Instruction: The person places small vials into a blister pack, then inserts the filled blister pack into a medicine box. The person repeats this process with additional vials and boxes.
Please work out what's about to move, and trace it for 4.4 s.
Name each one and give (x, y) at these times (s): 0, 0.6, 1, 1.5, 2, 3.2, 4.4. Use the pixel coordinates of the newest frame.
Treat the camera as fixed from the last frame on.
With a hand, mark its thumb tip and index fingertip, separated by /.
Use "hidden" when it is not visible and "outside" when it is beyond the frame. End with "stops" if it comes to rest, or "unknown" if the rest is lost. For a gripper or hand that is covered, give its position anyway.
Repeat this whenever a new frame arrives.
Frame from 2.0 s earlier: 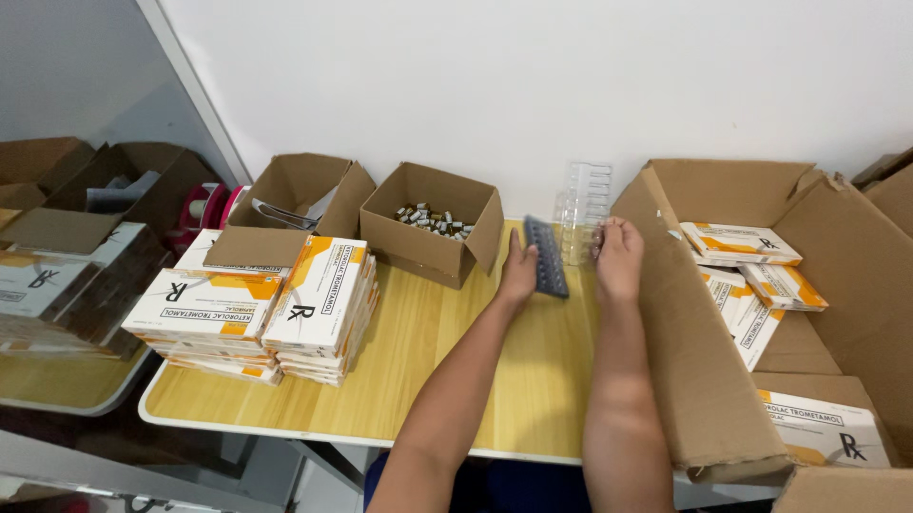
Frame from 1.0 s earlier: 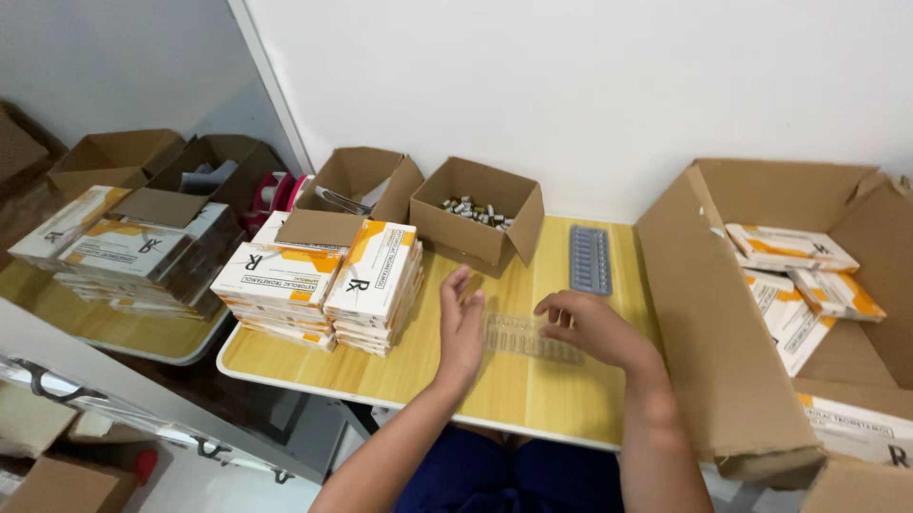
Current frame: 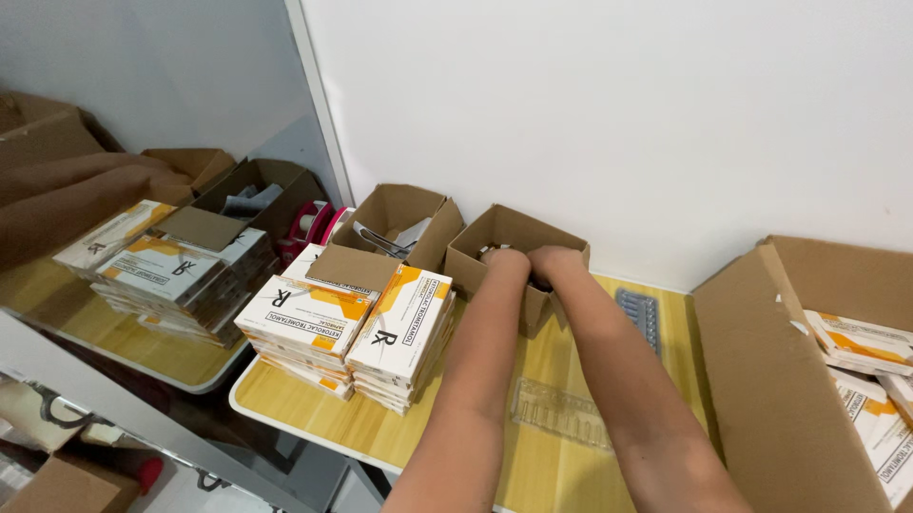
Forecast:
clear plastic blister tray: (562, 413) (562, 413) (562, 413) (562, 413) (562, 413) (601, 412) (585, 408)
amber vial with white label: hidden (575, 273) (551, 405) (548, 392) (537, 398) (554, 378) (548, 394)
amber vial with white label: hidden hidden hidden (555, 298) (556, 313) (592, 351) (557, 398)
left hand: (522, 273)/(514, 263) (527, 265)/(521, 256) (522, 251)/(522, 249) (550, 294)/(555, 300) (555, 311)/(556, 314) (564, 363)/(568, 350) (546, 371)/(542, 370)
right hand: (538, 279)/(536, 277) (575, 283)/(569, 256) (557, 422)/(554, 418) (549, 387)/(549, 378) (540, 395)/(539, 379) (591, 358)/(595, 350) (559, 404)/(563, 398)

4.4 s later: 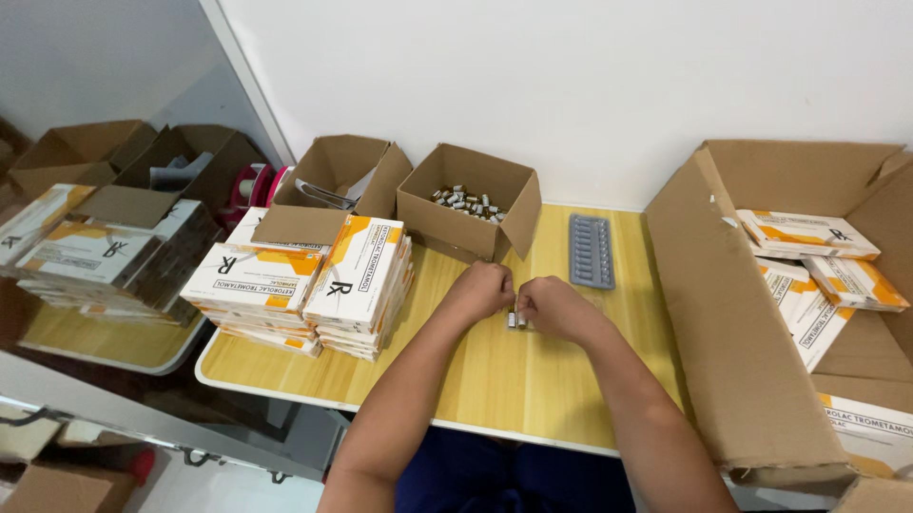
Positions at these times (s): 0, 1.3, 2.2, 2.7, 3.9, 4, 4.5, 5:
amber vial with white label: hidden hidden hidden (547, 247) (520, 309) stops
left hand: (508, 293)/(505, 293) (479, 214)/(476, 209) (502, 165)/(494, 158) (543, 264)/(535, 249) (525, 281)/(517, 254) (501, 237)/(496, 229) (476, 216)/(468, 202) (483, 224)/(474, 210)
right hand: (524, 321)/(526, 315) (539, 258)/(543, 241) (543, 253)/(546, 242) (558, 248)/(553, 245) (544, 260)/(548, 252) (550, 229)/(555, 223) (474, 192)/(477, 192) (477, 180)/(480, 170)

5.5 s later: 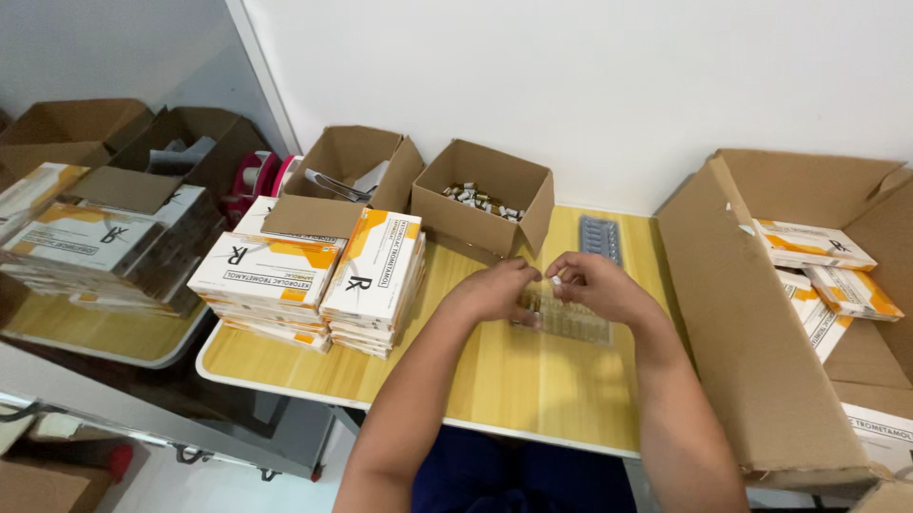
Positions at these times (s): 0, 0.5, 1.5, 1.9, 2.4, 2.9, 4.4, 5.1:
amber vial with white label: (555, 281) (533, 310) stops
left hand: (533, 320)/(537, 277) (519, 333)/(532, 288) (516, 332)/(529, 287) (527, 245)/(517, 224) (503, 229)/(492, 207) (506, 230)/(494, 200) (522, 339)/(537, 292) (512, 223)/(495, 202)
right hand: (556, 290)/(549, 277) (546, 317)/(538, 310) (550, 327)/(536, 322) (559, 220)/(557, 211) (491, 198)/(491, 198) (487, 188)/(478, 180) (551, 327)/(546, 322) (496, 183)/(489, 177)

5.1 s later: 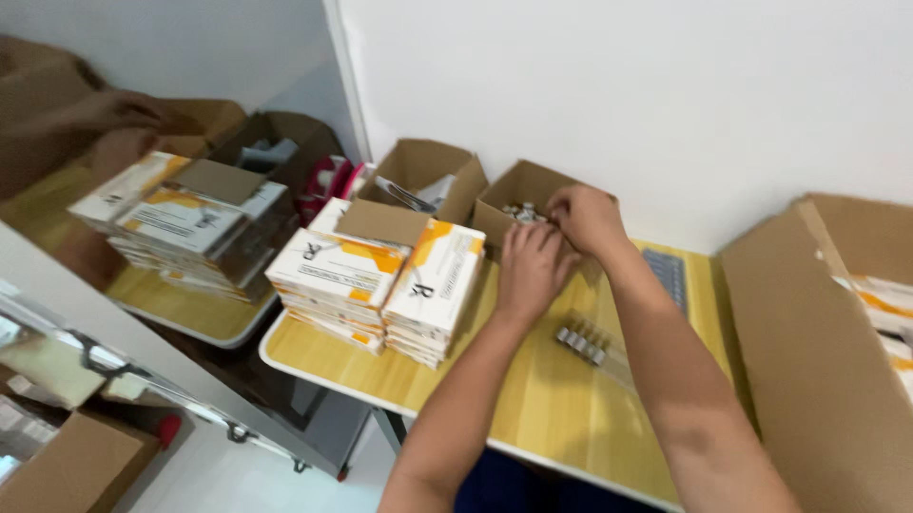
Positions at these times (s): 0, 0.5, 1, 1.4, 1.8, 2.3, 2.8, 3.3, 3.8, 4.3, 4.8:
clear plastic blister tray: (602, 355) (602, 355) (602, 355) (602, 355) (607, 351) (601, 348) (593, 338) stops
amber vial with white label: hidden hidden (578, 201) (632, 294) (620, 330) (593, 349) (600, 344) stops
amber vial with white label: hidden hidden hidden hidden hidden hidden hidden hidden hidden (640, 260) (625, 336)
left hand: (576, 255)/(560, 233) (568, 250)/(552, 232) (576, 254)/(565, 234) (603, 334)/(605, 296) (577, 370)/(577, 323) (575, 373)/(578, 323) (584, 264)/(576, 238) (568, 254)/(558, 232) (570, 253)/(558, 233) (564, 234)/(545, 228) (549, 238)/(541, 235)
right hand: (561, 213)/(554, 207) (548, 231)/(547, 232) (584, 200)/(578, 197) (640, 303)/(641, 296) (623, 332)/(618, 329) (611, 355)/(608, 351) (609, 240)/(611, 235) (542, 229)/(545, 227) (543, 224)/(545, 222) (652, 268)/(650, 259) (625, 329)/(624, 327)

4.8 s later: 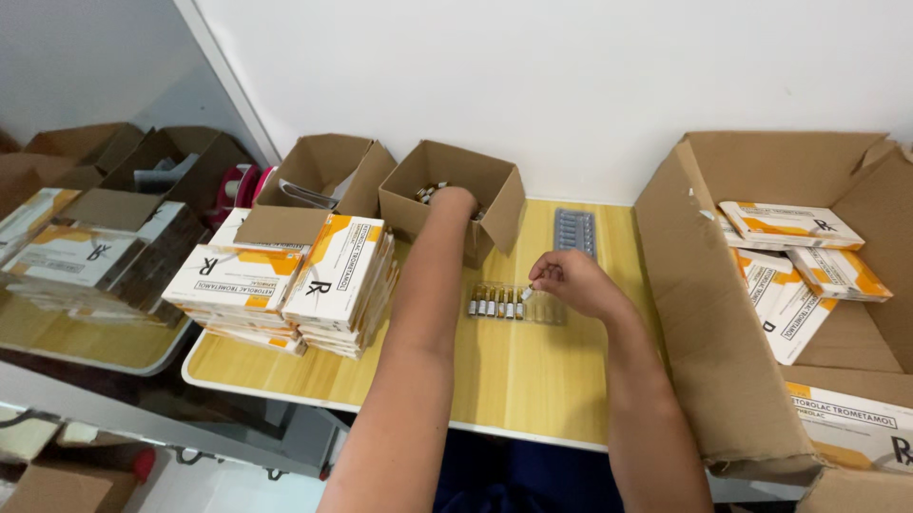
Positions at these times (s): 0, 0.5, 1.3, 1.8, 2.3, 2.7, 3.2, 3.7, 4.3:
amber vial with white label: (529, 291) (527, 310) (519, 302) stops
amber vial with white label: hidden hidden (522, 218) (541, 297) (537, 302) (532, 303) stops
left hand: (471, 207)/(465, 205) (477, 212)/(476, 209) (520, 216)/(518, 216) (530, 326)/(531, 272) (521, 330)/(525, 278) (519, 328)/(523, 277) (463, 211)/(465, 204) (476, 211)/(471, 205) (483, 211)/(474, 201)
right hand: (536, 284)/(535, 282) (529, 303)/(526, 294) (545, 233)/(544, 226) (540, 279)/(539, 277) (544, 299)/(542, 290) (540, 308)/(540, 297) (525, 272)/(532, 265) (518, 274)/(526, 266) (514, 280)/(523, 272)

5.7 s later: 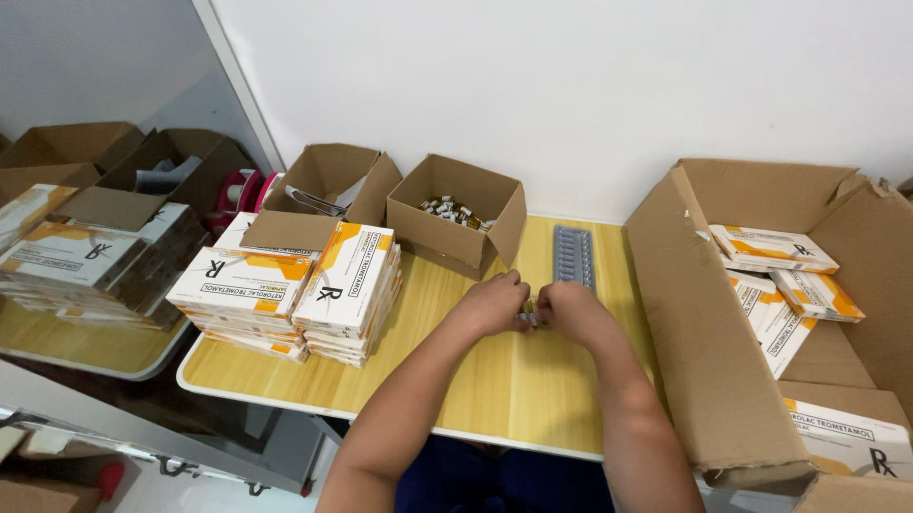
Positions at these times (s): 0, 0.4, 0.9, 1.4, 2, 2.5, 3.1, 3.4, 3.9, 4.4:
amber vial with white label: hidden hidden hidden hidden hidden hidden hidden (522, 205) (552, 318) (551, 310)
left hand: (525, 334)/(520, 302) (524, 320)/(520, 289) (473, 221)/(464, 216) (471, 226)/(465, 223) (471, 224)/(467, 222) (470, 223)/(466, 223) (474, 194)/(472, 195) (536, 208)/(532, 188) (520, 335)/(527, 304) (516, 335)/(525, 310)
right hand: (544, 319)/(545, 312) (545, 307)/(541, 301) (533, 294)/(537, 279) (523, 299)/(527, 284) (520, 302)/(524, 287) (520, 304)/(523, 288) (518, 294)/(520, 280) (547, 245)/(551, 230) (558, 304)/(556, 303) (554, 305)/(555, 297)

